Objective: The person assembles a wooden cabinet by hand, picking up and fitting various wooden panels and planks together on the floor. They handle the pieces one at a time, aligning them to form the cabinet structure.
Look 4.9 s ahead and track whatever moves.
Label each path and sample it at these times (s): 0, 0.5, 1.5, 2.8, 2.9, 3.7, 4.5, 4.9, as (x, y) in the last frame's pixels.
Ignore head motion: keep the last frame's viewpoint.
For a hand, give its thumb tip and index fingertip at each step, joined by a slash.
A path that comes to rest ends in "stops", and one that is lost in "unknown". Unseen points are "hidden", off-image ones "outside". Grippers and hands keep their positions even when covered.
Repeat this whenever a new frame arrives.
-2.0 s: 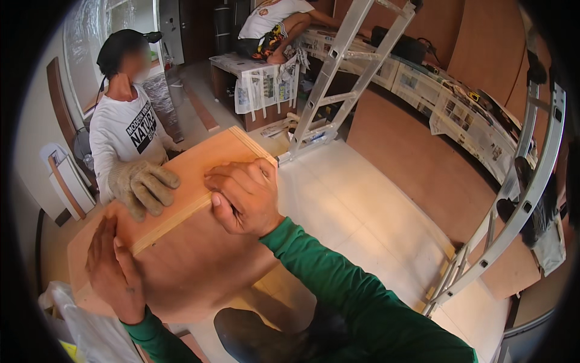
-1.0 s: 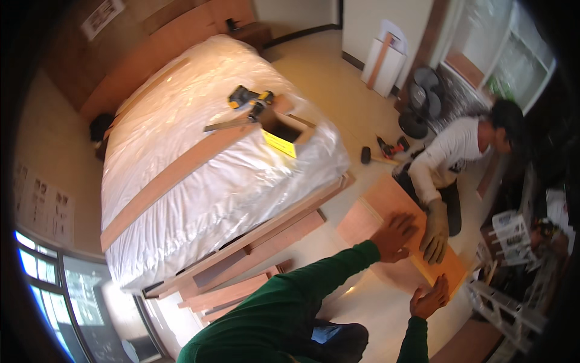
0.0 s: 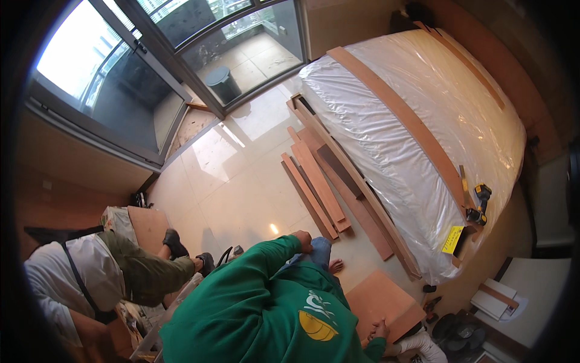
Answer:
newspaper cover sheet: (118, 222) (118, 222) (118, 222) (118, 222) (118, 222) (115, 232) (111, 241) (107, 243)
left hand: (308, 248)/(306, 246) (257, 235)/(256, 238) (212, 176)/(218, 189) (114, 179)/(112, 180) (109, 182)/(107, 183) (97, 215)/(96, 217) (112, 206)/(114, 212) (113, 211)/(115, 223)
right hand: (384, 319)/(374, 325) (386, 253)/(385, 259) (302, 121)/(304, 124) (173, 106)/(179, 105) (170, 108)/(175, 106) (108, 203)/(112, 205) (119, 217)/(122, 219) (116, 213)/(118, 216)

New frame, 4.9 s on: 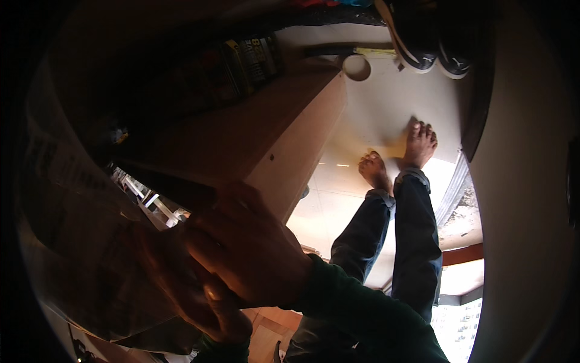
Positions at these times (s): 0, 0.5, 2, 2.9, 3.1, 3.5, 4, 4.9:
newspaper cover sheet: (95, 250) (88, 254) (93, 256) (151, 213) (171, 195) stops
left hand: (198, 286)/(151, 236) (219, 272)/(163, 214) (238, 284)/(169, 216) (302, 319)/(263, 293) (323, 319)/(296, 297) (364, 300)/(352, 276) (363, 315)/(352, 291) (352, 313)/(350, 305)
right hand: (203, 268)/(199, 243) (200, 255)/(196, 242) (204, 260)/(214, 251) (365, 183)/(379, 141) (412, 220)/(411, 198) (393, 251)/(402, 239) (428, 254)/(446, 236) (380, 296)/(398, 284)

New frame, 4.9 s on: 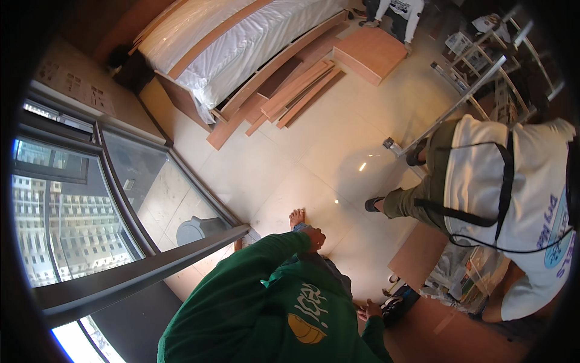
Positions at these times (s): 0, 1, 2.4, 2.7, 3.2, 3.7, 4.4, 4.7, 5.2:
left hand: (317, 251)/(319, 244) (286, 193)/(280, 195) (304, 94)/(300, 97) (290, 105)/(283, 110) (287, 100)/(288, 102) (291, 89)/(286, 89) (314, 79)/(303, 87) (337, 73)/(332, 73) (356, 68)/(352, 68)
right hand: (369, 300)/(366, 303) (386, 214)/(387, 221) (339, 164)/(333, 172) (346, 155)/(340, 164) (353, 148)/(351, 159) (345, 147)/(344, 159) (350, 140)/(346, 151) (357, 132)/(353, 143) (370, 137)/(366, 145)

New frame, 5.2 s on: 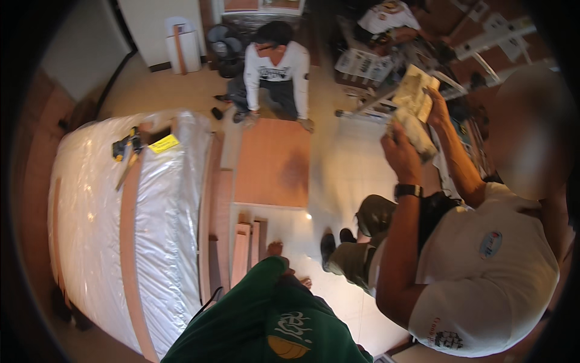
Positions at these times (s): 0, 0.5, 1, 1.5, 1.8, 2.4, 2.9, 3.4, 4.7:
left hand: (290, 272)/(280, 260) (286, 248)/(280, 246) (277, 246)/(270, 241) (291, 248)/(286, 241) (315, 253)/(315, 244) (276, 243)/(270, 242) (276, 246)/(271, 244) (275, 242)/(277, 238) (376, 286)/(378, 282)
right hand: (351, 337)/(349, 337) (358, 291)/(355, 297) (352, 306)/(346, 315) (323, 332)/(316, 336) (376, 306)/(372, 313) (386, 289)/(384, 297) (368, 313)/(364, 318) (319, 332)/(312, 332) (300, 354)/(293, 347)

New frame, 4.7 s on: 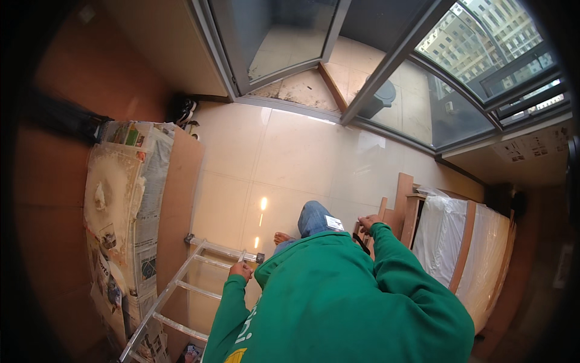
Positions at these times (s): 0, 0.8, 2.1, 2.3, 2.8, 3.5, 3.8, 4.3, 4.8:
long wooden drawer: (176, 227) (176, 227) (207, 200) (214, 196) (220, 223) (224, 222) (228, 224) (237, 223) (236, 225)
newspaper cover sheet: (140, 145) (140, 145) (132, 153) (137, 143) stops
left hand: (255, 270)/(250, 271) (244, 168)/(239, 166) (173, 130)/(160, 148) (176, 123)/(163, 138) (185, 126)/(179, 137) (186, 130)/(183, 137) (193, 132)/(189, 137) (201, 133)/(196, 139) (202, 133)/(198, 139)
right hand: (359, 217)/(361, 227) (310, 101)/(314, 110) (182, 134)/(193, 142) (234, 125)/(228, 123) (184, 137)/(188, 144) (186, 139)/(197, 148) (216, 144)/(217, 140) (243, 127)/(240, 124) (239, 127)/(238, 123)

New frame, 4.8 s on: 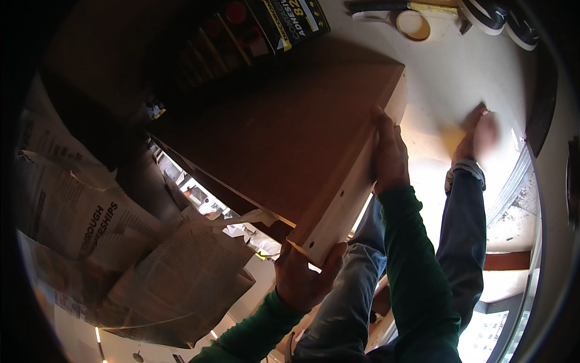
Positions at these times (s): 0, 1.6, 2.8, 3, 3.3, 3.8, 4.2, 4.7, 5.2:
long wooden drawer: (299, 150) (304, 146) (207, 183) stops
left hand: (340, 252)/(324, 233) (345, 235)/(310, 214) (339, 281)/(331, 276) (352, 279)/(349, 269) (348, 277)/(346, 267) (378, 285)/(382, 276) (400, 311)/(405, 292) (382, 303)/(390, 286) (377, 287)/(383, 284)
right hand: (477, 117)/(486, 114) (477, 120)/(489, 113) (343, 269)/(350, 256) (265, 276)/(251, 276) (256, 194)/(237, 197) (287, 180)/(234, 187) (296, 183)/(221, 181) (351, 217)/(327, 183) (332, 294)/(336, 280)

